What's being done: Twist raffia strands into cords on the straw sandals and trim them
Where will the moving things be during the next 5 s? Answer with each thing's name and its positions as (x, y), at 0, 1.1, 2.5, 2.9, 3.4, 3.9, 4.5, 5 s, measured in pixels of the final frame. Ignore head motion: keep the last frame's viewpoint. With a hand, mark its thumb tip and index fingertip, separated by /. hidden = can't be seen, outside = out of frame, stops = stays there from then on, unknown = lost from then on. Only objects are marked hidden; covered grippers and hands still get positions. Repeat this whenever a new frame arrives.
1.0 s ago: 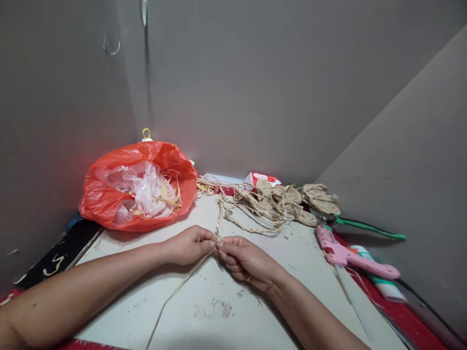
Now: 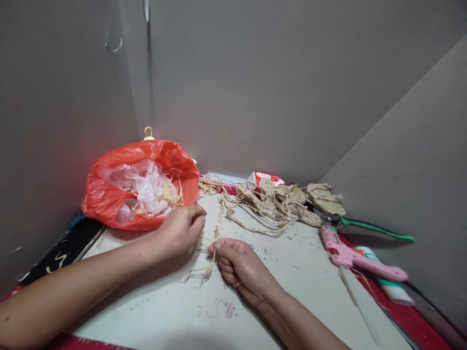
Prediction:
left hand: (207, 227)/(211, 231) (219, 250)/(213, 258) (226, 243)/(219, 257) (223, 250)/(220, 262) (217, 249)/(212, 261) (213, 257)/(209, 257) (208, 285)/(210, 283) (219, 240)/(221, 240)
right hand: (212, 244)/(215, 253) (220, 251)/(226, 266) (225, 231)/(229, 247) (214, 240)/(221, 262) (216, 245)/(227, 261) (214, 247)/(226, 259) (213, 244)/(217, 257) (215, 243)/(221, 257)

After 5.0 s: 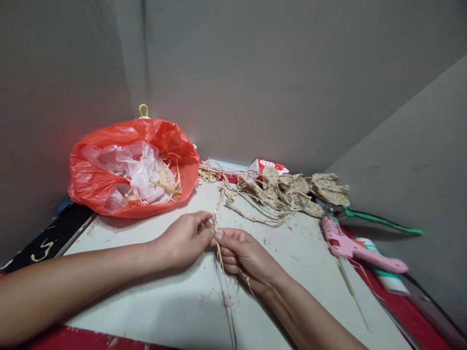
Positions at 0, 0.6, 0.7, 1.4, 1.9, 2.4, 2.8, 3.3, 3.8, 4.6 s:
left hand: (218, 229)/(220, 229) (208, 238)/(214, 252) (209, 238)/(214, 253) (213, 242)/(210, 252) (221, 239)/(205, 251) (226, 235)/(216, 248) (227, 240)/(219, 253) (219, 242)/(214, 252) (217, 242)/(214, 254) (205, 258)/(208, 256)
right hand: (213, 233)/(219, 246) (213, 238)/(215, 251) (211, 240)/(214, 253) (216, 247)/(222, 266) (213, 257)/(210, 265) (229, 223)/(232, 245) (211, 232)/(217, 253) (213, 244)/(219, 243) (223, 245)/(224, 254) (211, 234)/(226, 254)

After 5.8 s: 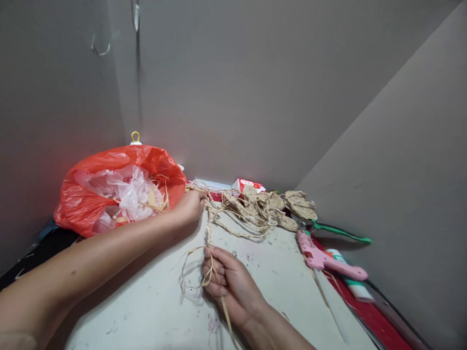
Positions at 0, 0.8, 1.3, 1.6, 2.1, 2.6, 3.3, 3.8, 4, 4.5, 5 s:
twisted raffia cord: (209, 243) (207, 243) (204, 246) (202, 248) (193, 259) (193, 270) (196, 264) (194, 266) (193, 262) stops
left hand: (202, 205)/(205, 211) (208, 200)/(210, 202) (208, 202)/(210, 204) (201, 224)/(201, 236) (193, 261)/(190, 278) (199, 278)/(190, 285) (201, 270)/(188, 277) (199, 269)/(189, 276) (198, 267)/(187, 274) (195, 273)/(188, 282) (187, 277)/(191, 290)
right hand: (207, 249)/(209, 255) (203, 248)/(206, 258) (199, 251)/(204, 264) (198, 250)/(201, 266) (187, 269)/(195, 281) (192, 280)/(196, 294) (194, 280)/(188, 289) (171, 339)/outside (207, 258)/(201, 268) (187, 265)/(198, 284) (187, 269)/(195, 283)

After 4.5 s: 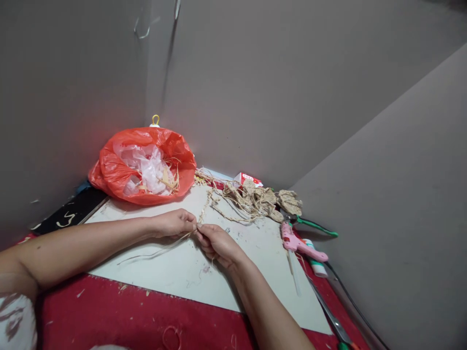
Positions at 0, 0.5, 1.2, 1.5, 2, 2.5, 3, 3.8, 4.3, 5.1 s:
left hand: (202, 229)/(195, 235) (194, 232)/(196, 241) (197, 220)/(197, 227) (195, 227)/(193, 236) (198, 232)/(193, 236) (199, 230)/(194, 236) (205, 228)/(191, 232) (207, 225)/(197, 232) (201, 232)/(194, 237) (187, 242)/(192, 243)
right hand: (196, 224)/(202, 238) (196, 227)/(200, 237) (196, 225)/(199, 234) (196, 227)/(197, 236) (197, 233)/(198, 244) (202, 231)/(200, 242) (195, 241)/(192, 245) (204, 221)/(201, 224) (198, 227)/(207, 239) (196, 227)/(202, 240)

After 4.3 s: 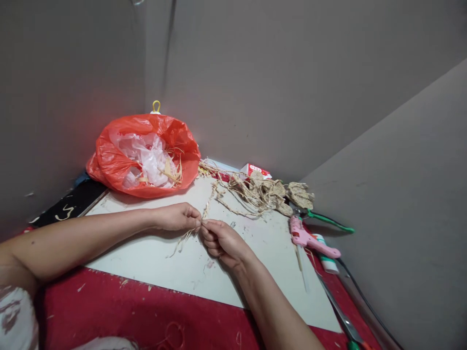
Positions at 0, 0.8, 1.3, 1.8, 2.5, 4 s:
left hand: (204, 227)/(196, 232) (189, 237)/(195, 238) (206, 216)/(209, 217) (202, 225)/(201, 235) (207, 225)/(200, 232) (212, 222)/(202, 230)
right hand: (201, 222)/(210, 235) (199, 222)/(205, 236) (201, 220)/(202, 229) (203, 222)/(204, 231) (204, 228)/(203, 240) (205, 216)/(204, 227)

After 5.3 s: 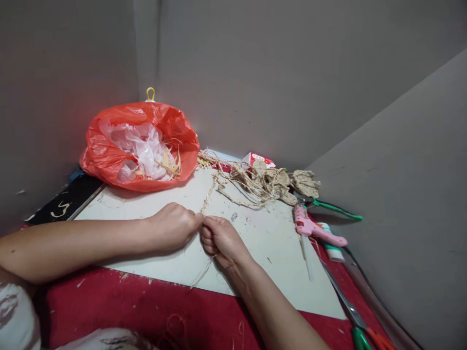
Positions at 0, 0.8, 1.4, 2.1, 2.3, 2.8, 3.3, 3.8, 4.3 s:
left hand: (196, 227)/(195, 229) (204, 210)/(203, 220) (200, 220)/(196, 229) (199, 222)/(199, 231) (200, 221)/(197, 230) (209, 217)/(200, 227) (212, 219)/(200, 231) (205, 223)/(204, 235) (198, 224)/(193, 227)
right hand: (200, 217)/(211, 232) (201, 212)/(203, 224) (201, 221)/(201, 234) (200, 219)/(199, 233) (200, 223)/(197, 236) (181, 254)/(185, 264) (198, 215)/(196, 231) (203, 223)/(205, 236) (201, 216)/(205, 228)

